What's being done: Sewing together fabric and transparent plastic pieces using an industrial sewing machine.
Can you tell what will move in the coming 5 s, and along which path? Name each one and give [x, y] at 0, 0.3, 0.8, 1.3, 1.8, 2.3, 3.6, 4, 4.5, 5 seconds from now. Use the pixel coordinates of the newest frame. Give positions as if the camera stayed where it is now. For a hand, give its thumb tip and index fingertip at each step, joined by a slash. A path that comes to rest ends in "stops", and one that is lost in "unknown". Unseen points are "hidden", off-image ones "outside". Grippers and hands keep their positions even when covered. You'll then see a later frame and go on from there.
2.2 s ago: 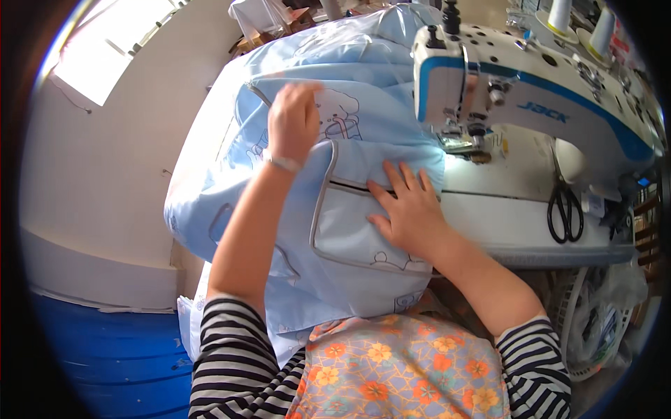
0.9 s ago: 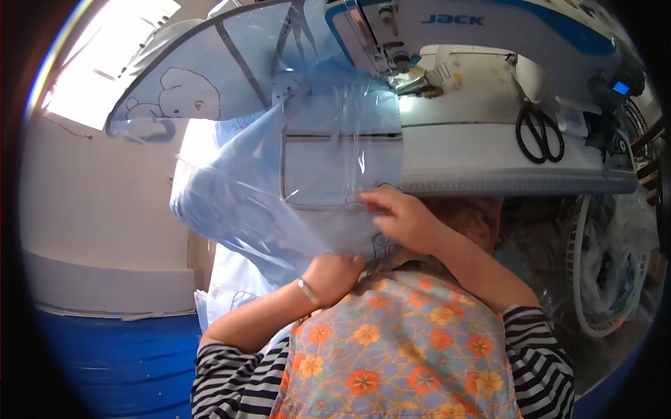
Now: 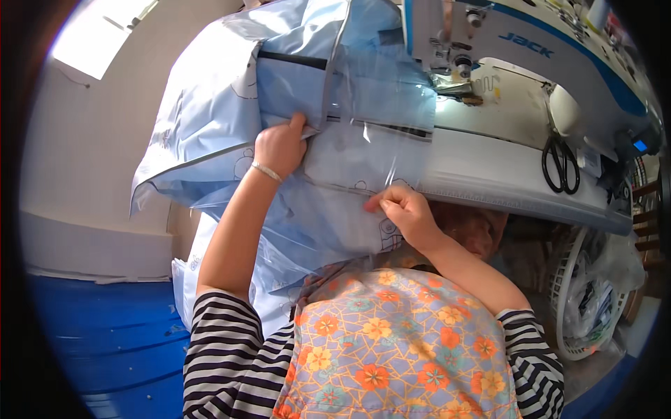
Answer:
light blue printed fabric cover: [288, 147] [279, 153] [269, 145] [315, 141] [331, 129] [334, 116] [322, 130] [316, 131] [331, 117] [350, 124]
transparent plastic sheet: [362, 168] [361, 154] [342, 136] [358, 153] [364, 132] [365, 119] [343, 146] [339, 141] [353, 123] [365, 139]
left hand: [298, 140]/[301, 124] [291, 166]/[300, 140] [434, 159]/[423, 139] [405, 150]/[404, 146] [416, 140]/[411, 138] [427, 142]/[422, 139] [337, 106]/[343, 84] [419, 133]/[429, 98] [418, 134]/[423, 110] [398, 124]/[413, 102]
right hand: [384, 205]/[374, 210] [385, 203]/[378, 208] [401, 223]/[401, 237] [427, 233]/[413, 212] [438, 190]/[427, 176] [441, 176]/[429, 163] [368, 194]/[352, 165] [403, 212]/[380, 185] [410, 205]/[396, 180] [594, 267]/[595, 267]

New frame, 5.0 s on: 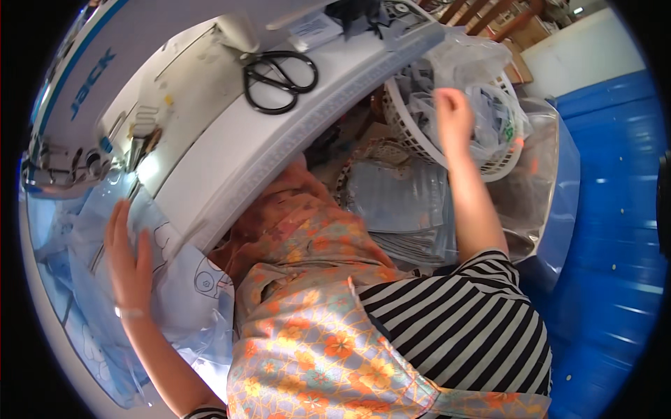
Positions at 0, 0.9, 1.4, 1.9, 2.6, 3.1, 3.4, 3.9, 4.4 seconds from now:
light blue printed fabric cover: [115, 283] [116, 289] [116, 289] [116, 289] [116, 289] [116, 289] [116, 289] [134, 305] [127, 302]
transparent plastic sheet: [131, 278] [127, 317] [127, 317] [127, 317] [127, 317] [127, 317] [127, 317] [159, 297] [149, 293]
pale lavender ribbon strip: hidden [508, 92] [357, 210] [263, 243] [236, 184] [207, 303] [128, 243] [146, 325] [268, 352]
left hand: [136, 232]/[126, 202] [191, 265]/[188, 230] [311, 238]/[312, 215] [104, 332]/[110, 350] [191, 242]/[201, 232] [137, 249]/[154, 246] [116, 258]/[135, 239] [149, 343]/[146, 335] [255, 362]/[258, 360]
right hand: [437, 96]/[439, 95] [517, 78]/[509, 78] [414, 179]/[412, 178] [330, 221]/[314, 192] [439, 67]/[438, 47] [148, 245]/[165, 236] [104, 230]/[126, 234] [224, 253]/[199, 265] [206, 302]/[188, 317]

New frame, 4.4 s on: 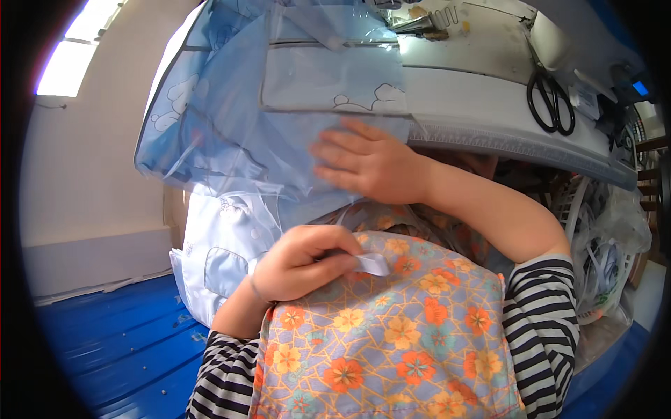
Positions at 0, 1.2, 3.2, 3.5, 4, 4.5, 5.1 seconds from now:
light blue printed fabric cover: [267, 105] [269, 92] [266, 82] [269, 79] [267, 79] [270, 76] [273, 82]
transparent plastic sheet: [294, 120] [309, 119] [297, 96] [296, 95] [292, 92] [295, 88] [299, 96]
pale lavender ribbon strip: [369, 264] [370, 46] [396, 127] [390, 142] [396, 132] [398, 129] [405, 134]
left hand: [346, 260]/[352, 260] [375, 47]/[373, 45] [378, 67]/[385, 46] [368, 66]/[386, 35] [382, 56]/[387, 37] stops
right hand: [348, 177]/[320, 170] [382, 123]/[376, 103] [405, 108]/[395, 89] [404, 67]/[407, 52] [414, 32]/[404, 33] [408, 37]/[402, 28] [428, 21]/[426, 17]

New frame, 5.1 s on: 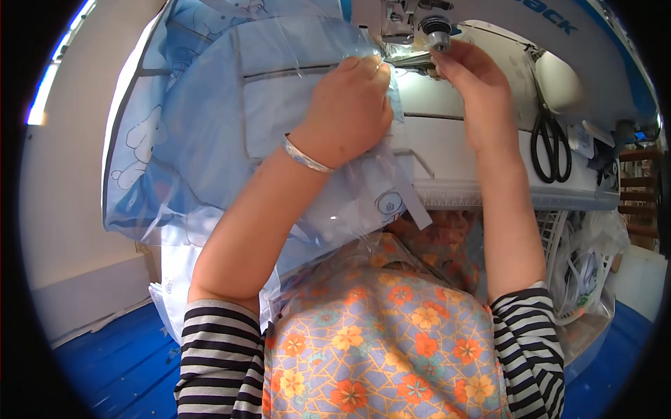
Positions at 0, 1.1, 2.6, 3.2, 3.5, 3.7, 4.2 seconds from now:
light blue printed fabric cover: [246, 126] [244, 141] [225, 134] [242, 136] [233, 158] [220, 164] [226, 156]
transparent plastic sheet: [278, 141] [273, 156] [280, 171] [264, 147] [262, 169] [258, 193] [264, 175]
pale lavender ribbon strip: [404, 189] [380, 144] [386, 81] stops
left hand: [381, 95]/[386, 68] [353, 132]/[360, 123] [345, 93]/[342, 72] [286, 62]/[295, 41] [286, 68]/[288, 45] [337, 138]/[341, 98] [352, 152]/[351, 140]
right hand: [441, 58]/[435, 49] [415, 167]/[405, 133] [383, 151]/[363, 126] [291, 147]/[279, 117] [311, 226]/[291, 212] [326, 254]/[314, 245] [329, 224]/[323, 210]

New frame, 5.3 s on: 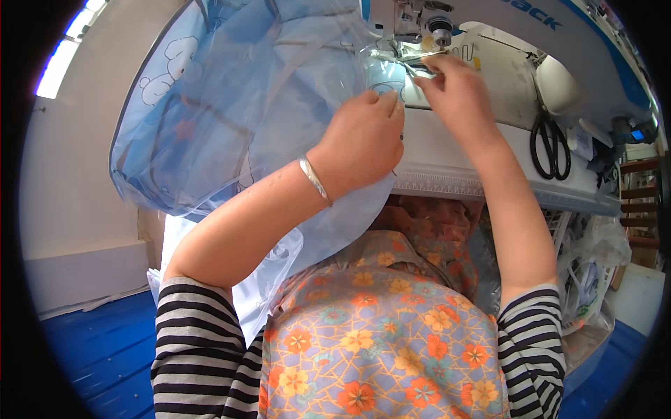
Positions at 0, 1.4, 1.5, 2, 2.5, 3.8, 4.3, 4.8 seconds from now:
light blue printed fabric cover: [257, 126] [261, 126] [257, 131] [253, 160] [256, 148] [254, 127] [260, 119] [253, 132]
transparent plastic sheet: [294, 136] [291, 137] [291, 143] [293, 187] [299, 175] [296, 147] [300, 139] [294, 156]
left hand: [391, 137]/[399, 105] [394, 98]/[394, 96] [389, 94]/[390, 95] [385, 104]/[394, 94] [388, 142]/[387, 117] [383, 117]/[387, 88] [364, 113]/[380, 86] [350, 117]/[384, 89]
right hand: [425, 79]/[427, 76] [416, 138]/[407, 124] [410, 152]/[403, 141] [321, 214]/[318, 204] [348, 232]/[335, 220] [379, 184]/[361, 171] [393, 161]/[375, 142] [396, 162]/[380, 144]

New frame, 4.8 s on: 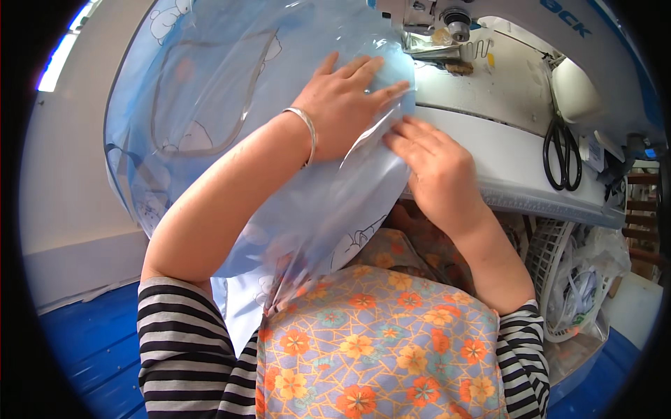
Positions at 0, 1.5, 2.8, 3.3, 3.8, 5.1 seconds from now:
light blue printed fabric cover: [262, 120] [254, 142] [308, 119] [306, 118] [279, 98] [272, 110]
transparent plastic sheet: [304, 147] [282, 158] [314, 135] [318, 138] [308, 118] [303, 121]
gray fabric strap: hidden hidden [576, 223] [610, 232] [306, 104] [293, 105]
left hand: [364, 108]/[401, 82] [391, 122]/[400, 96] [382, 122]/[383, 120] [384, 107]/[385, 107] [406, 111]/[399, 110] [407, 86]/[414, 71]
right hand: [411, 159]/[396, 139] [374, 227]/[357, 211] [574, 228]/[574, 231] [613, 236]/[614, 229] [332, 159]/[319, 147] [386, 149]/[378, 135]

